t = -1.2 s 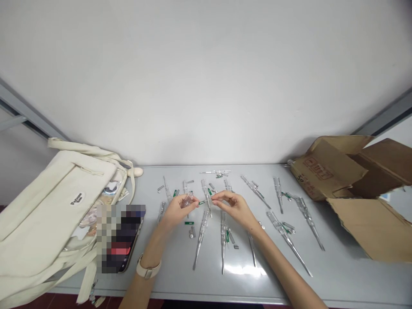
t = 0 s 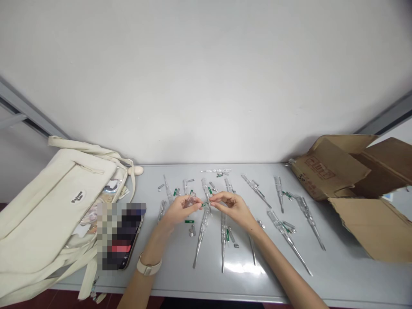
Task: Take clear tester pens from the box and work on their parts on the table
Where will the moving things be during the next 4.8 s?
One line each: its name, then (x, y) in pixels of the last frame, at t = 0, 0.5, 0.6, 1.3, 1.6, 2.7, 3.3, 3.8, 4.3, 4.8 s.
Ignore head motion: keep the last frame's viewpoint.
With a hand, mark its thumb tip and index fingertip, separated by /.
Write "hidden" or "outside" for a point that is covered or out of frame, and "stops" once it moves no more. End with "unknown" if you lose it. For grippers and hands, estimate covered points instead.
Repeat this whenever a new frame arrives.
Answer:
small green circuit insert: (205, 203) (203, 202) (203, 202) (205, 205) (205, 205) (206, 203) (217, 191) (209, 202) stops
left hand: (202, 204)/(201, 205) (201, 202)/(200, 205) (200, 201)/(200, 204) (202, 204)/(202, 206) (201, 204)/(201, 206) (199, 200)/(201, 204) (204, 203)/(204, 203) (198, 205)/(196, 211) stops
right hand: (212, 204)/(209, 200) (213, 203)/(210, 200) (213, 203)/(211, 200) (211, 205)/(209, 202) (211, 206)/(209, 203) (214, 203)/(211, 201) (220, 195)/(218, 198) (219, 202)/(215, 200) stops

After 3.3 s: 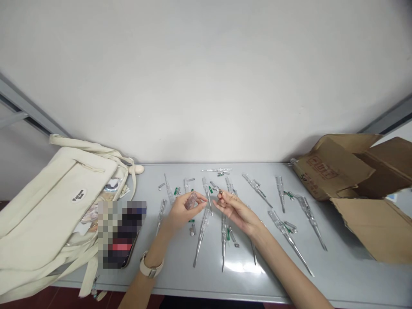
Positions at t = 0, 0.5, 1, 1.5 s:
small green circuit insert: (218, 191) (210, 201) stops
left hand: (205, 202)/(205, 202) (199, 204)/(196, 211) stops
right hand: (221, 194)/(219, 197) (220, 201)/(216, 199) stops

